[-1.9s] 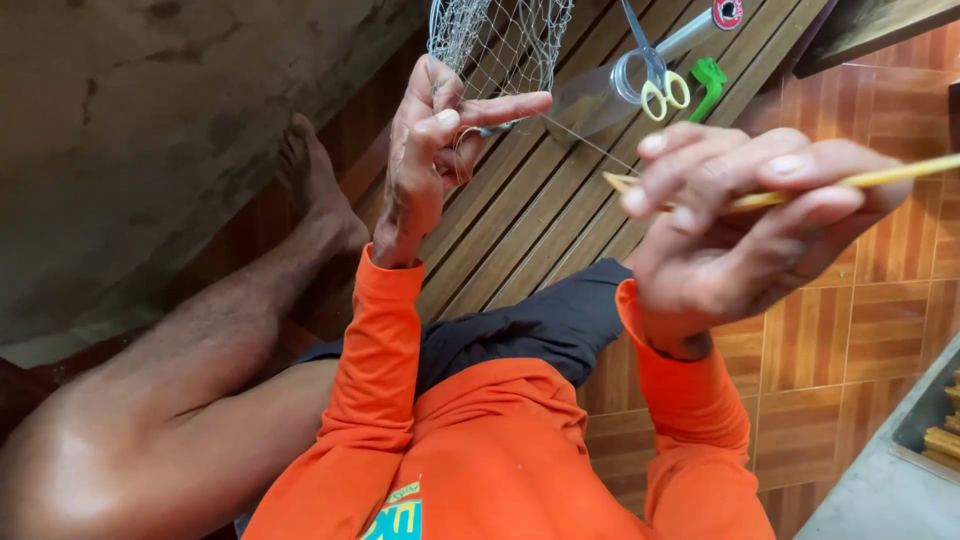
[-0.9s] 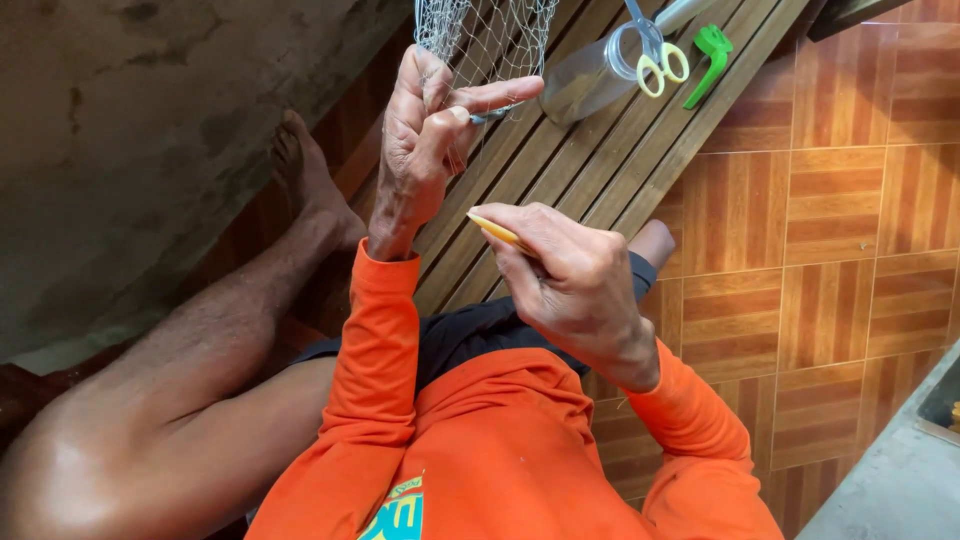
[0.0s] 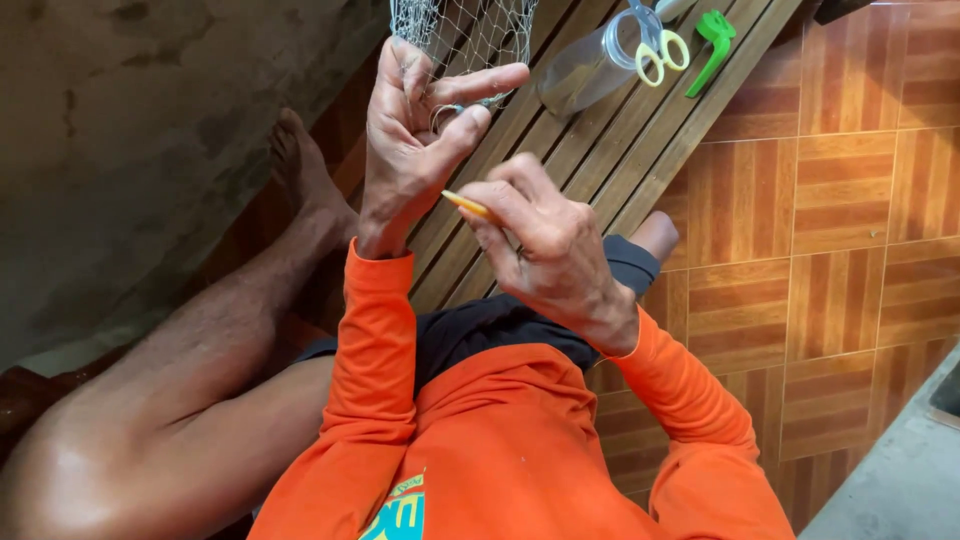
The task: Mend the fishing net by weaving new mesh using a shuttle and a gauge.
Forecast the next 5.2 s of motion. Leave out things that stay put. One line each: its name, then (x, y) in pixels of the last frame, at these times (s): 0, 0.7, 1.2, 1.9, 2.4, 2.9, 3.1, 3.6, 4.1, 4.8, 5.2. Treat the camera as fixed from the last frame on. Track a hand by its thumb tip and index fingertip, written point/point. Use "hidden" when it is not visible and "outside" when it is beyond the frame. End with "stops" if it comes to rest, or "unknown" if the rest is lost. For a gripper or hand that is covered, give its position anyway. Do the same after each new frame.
yellow netting shuttle: (480, 212) (511, 101) (505, 107) (512, 104) (494, 105) (501, 102) (502, 96) (502, 93) (510, 92) (406, 298) (352, 357)
white mesh fishing net: (462, 35) (451, 98) (430, 115) (468, 105) (468, 112) (465, 110) (468, 107) (466, 106) (431, 92) (461, 66) (463, 63)
left hand: (479, 110)/(422, 97) (463, 88)/(436, 64) (466, 96)/(438, 117) (446, 96)/(434, 97) (443, 101)/(415, 102) (441, 95)/(410, 107) (439, 94)/(414, 95) (442, 93)/(411, 97) (465, 96)/(427, 112) (454, 109)/(418, 108) (452, 108)/(421, 111)
right hand: (470, 210)/(464, 198) (533, 112)/(529, 105) (529, 118)/(511, 98) (539, 118)/(517, 88) (529, 119)/(509, 102) (525, 109)/(508, 102) (529, 105)/(508, 95) (531, 106)/(524, 93) (497, 104)/(511, 81) (440, 321)/(371, 315) (381, 351)/(320, 319)

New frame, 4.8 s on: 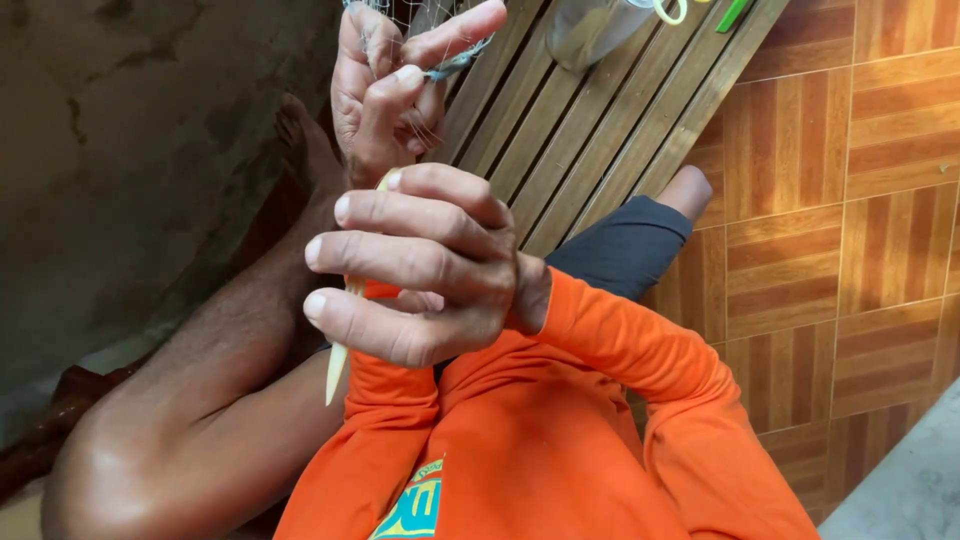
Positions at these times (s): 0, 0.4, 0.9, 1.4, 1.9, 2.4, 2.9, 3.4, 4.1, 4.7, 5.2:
yellow netting shuttle: (354, 288) (284, 359) (473, 338) (479, 157) (610, 147) (569, 120) (665, 110) (658, 276) (449, 161) (461, 179) (456, 177)
white mesh fishing net: (420, 18) (421, 14) outside outside outside outside outside outside outside outside outside
left hand: (418, 69)/(380, 73) (414, 68)/(384, 75) (414, 53)/(376, 72) (409, 70)/(386, 75) (430, 53)/(371, 73) (391, 35)/(371, 32) (464, 72)/(415, 62) (413, 49)/(391, 82) (381, 40)/(404, 81) (380, 50)/(396, 91) (375, 51)/(391, 90)
right hand: (388, 311)/(322, 308) (313, 351)/(248, 320) (456, 333)/(434, 302) (522, 98)/(481, 83) (673, 134)/(660, 81) (582, 131)/(555, 101) (705, 103)/(692, 80) (671, 323)/(683, 298) (456, 105)/(441, 104) (435, 123)/(437, 149) (431, 122)/(424, 141)

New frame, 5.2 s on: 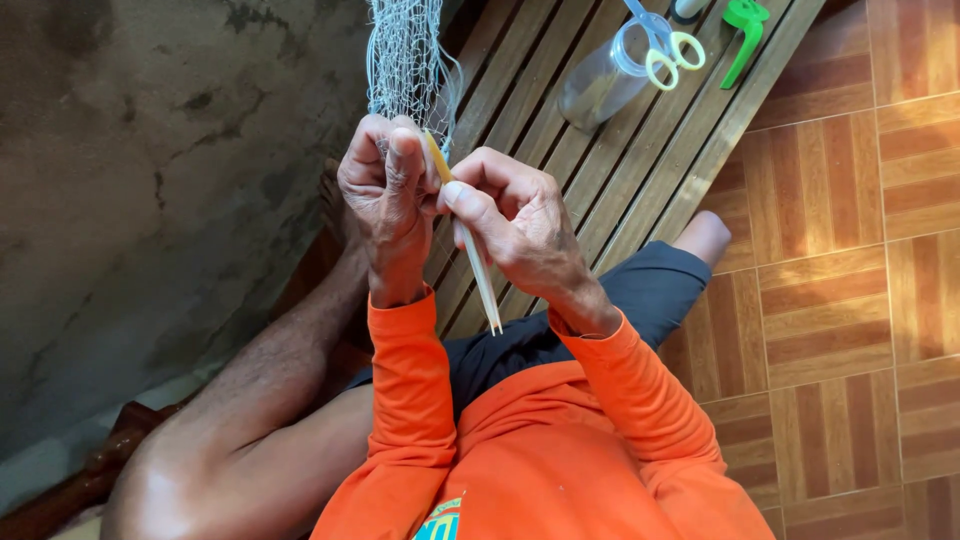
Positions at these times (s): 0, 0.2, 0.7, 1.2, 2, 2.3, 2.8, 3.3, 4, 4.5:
yellow netting shuttle: (468, 235) (468, 236) (470, 233) (639, 125) (801, 241) (478, 368) (478, 225) (466, 216) (468, 155) (460, 158)
white mesh fishing net: (410, 60) (411, 61) (414, 60) (372, 52) (379, 44) (385, 51) (396, 61) (401, 66) (414, 65) (410, 64)
left hand: (399, 134)/(413, 163) (401, 134)/(416, 163) (401, 129)/(418, 161) (374, 127)/(356, 131) (398, 129)/(363, 132) (426, 128)/(375, 137) (370, 130)/(389, 150) (376, 137)/(393, 155) (399, 131)/(404, 149) (385, 127)/(399, 146)
right hand: (445, 190)/(439, 206) (447, 190)/(437, 203) (456, 188)/(443, 191) (688, 124)/(666, 103) (810, 259)/(799, 230) (500, 366)/(469, 357) (462, 183)/(441, 185) (452, 176)/(435, 181) (471, 165)/(454, 158) (465, 172)/(450, 176)

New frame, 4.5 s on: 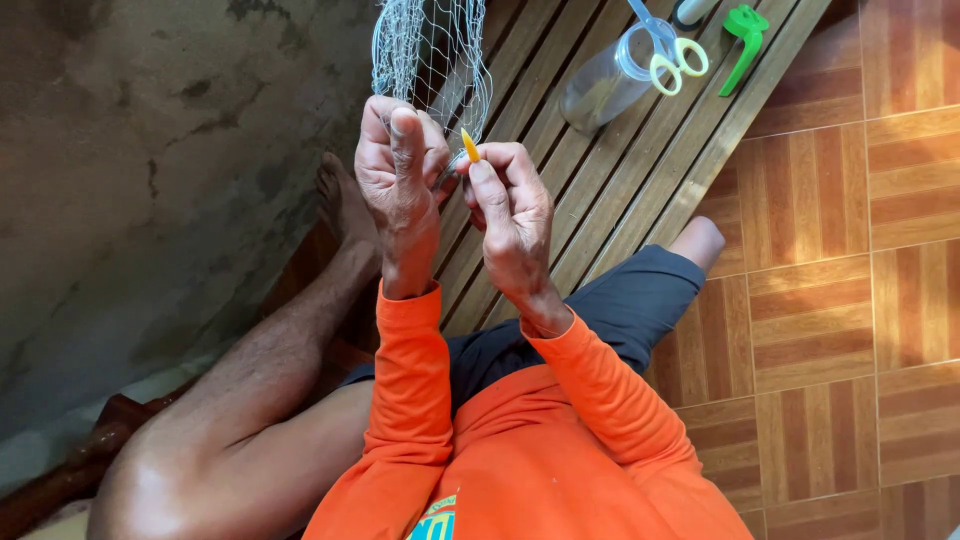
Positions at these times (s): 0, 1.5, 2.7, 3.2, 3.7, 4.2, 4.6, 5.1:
yellow netting shuttle: (474, 154) (773, 152) (536, 157) (507, 179) (529, 163) (553, 160) (578, 161) (628, 146)
white mesh fishing net: (430, 57) (395, 82) (370, 75) (376, 75) (386, 68) (429, 60) (441, 56) (471, 17)
left hand: (403, 119)/(413, 140) (370, 135)/(379, 154) (359, 134)/(354, 160) (361, 124)/(359, 153) (367, 123)/(365, 152) (339, 118)/(386, 135) (330, 113)/(365, 123) (342, 96)/(365, 93)
right hand: (478, 168)/(462, 172) (896, 121)/(876, 69) (481, 146)/(474, 141) (459, 169)/(447, 164) (475, 155)/(467, 160) (514, 124)/(507, 128) (544, 118)/(533, 123) (610, 89)/(585, 89)

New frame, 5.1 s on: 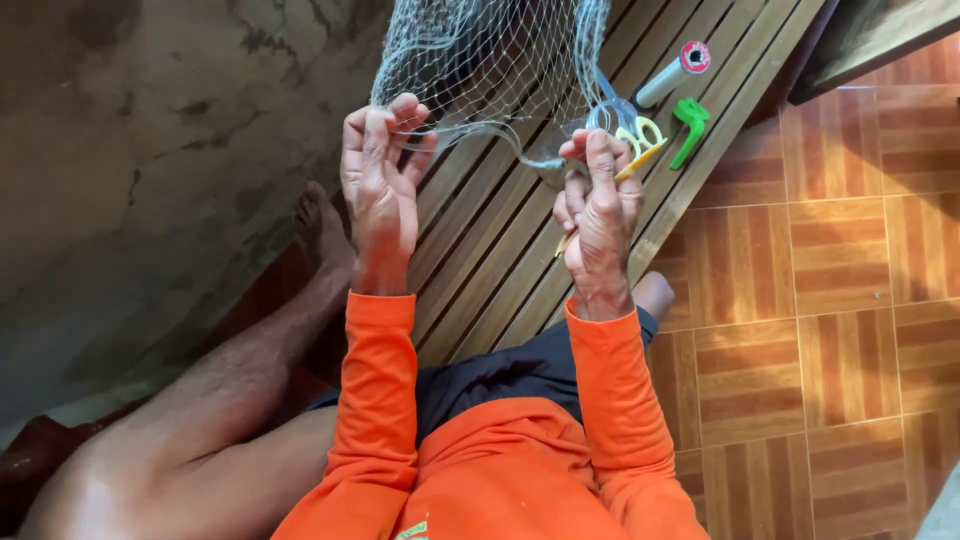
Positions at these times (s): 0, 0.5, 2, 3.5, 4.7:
yellow netting shuttle: (612, 186) (626, 186) (593, 186) (624, 170) (544, 212)
white mesh fishing net: (492, 67) (492, 54) (490, 136) (495, 92) (462, 86)
left hand: (372, 118)/(391, 118) (374, 87)/(399, 84) (413, 145)/(430, 160) (487, 169)/(495, 180) (426, 145)/(446, 149)
right hand: (600, 138)/(579, 136) (607, 136)/(586, 135) (568, 149)/(549, 154) (591, 134)/(570, 140) (505, 176)/(487, 173)

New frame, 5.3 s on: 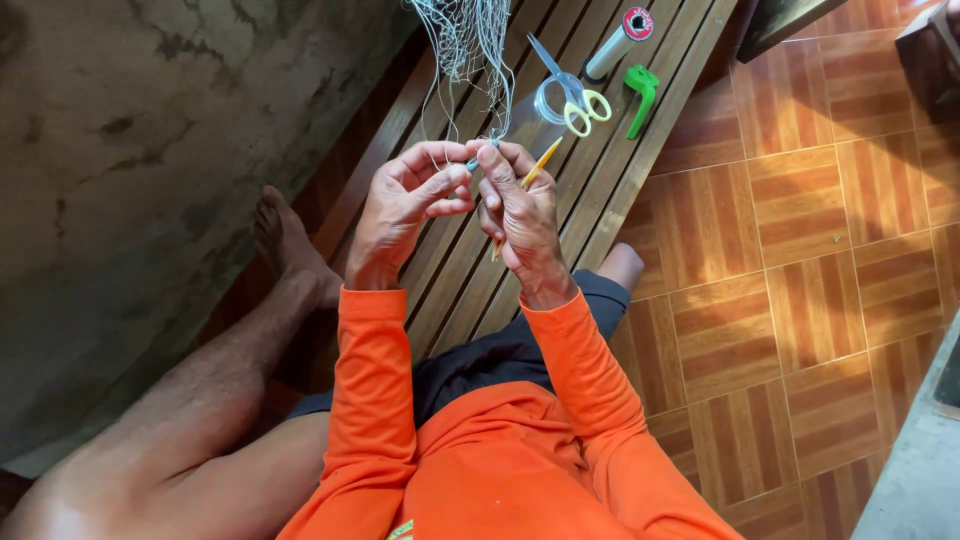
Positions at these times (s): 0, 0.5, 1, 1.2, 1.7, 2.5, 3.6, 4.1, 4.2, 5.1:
yellow netting shuttle: (523, 187) (534, 190) (537, 187) (540, 183) (585, 165) (619, 152) (604, 141) (555, 210) (551, 199) (554, 197)
white mesh fishing net: (466, 48) (477, 54) (480, 58) (482, 60) (493, 65) (530, 13) (511, 39) (503, 59) (502, 61) (511, 73)
left hand: (462, 170)/(464, 147) (450, 146)/(448, 149) (471, 154)/(455, 129) (448, 133)/(461, 119) (465, 104)/(464, 116) (531, 48)/(540, 71) (526, 113)/(526, 124) (506, 114)/(511, 115) (510, 116)/(516, 119) (524, 137)/(520, 140)
right hand: (487, 150)/(473, 143) (505, 155)/(489, 135) (500, 149)/(492, 136) (498, 152)/(492, 141) (561, 135)/(551, 138) (584, 128)/(576, 129) (572, 104)/(567, 67) (523, 170)/(533, 156) (529, 153)/(520, 141) (522, 149)/(529, 138)

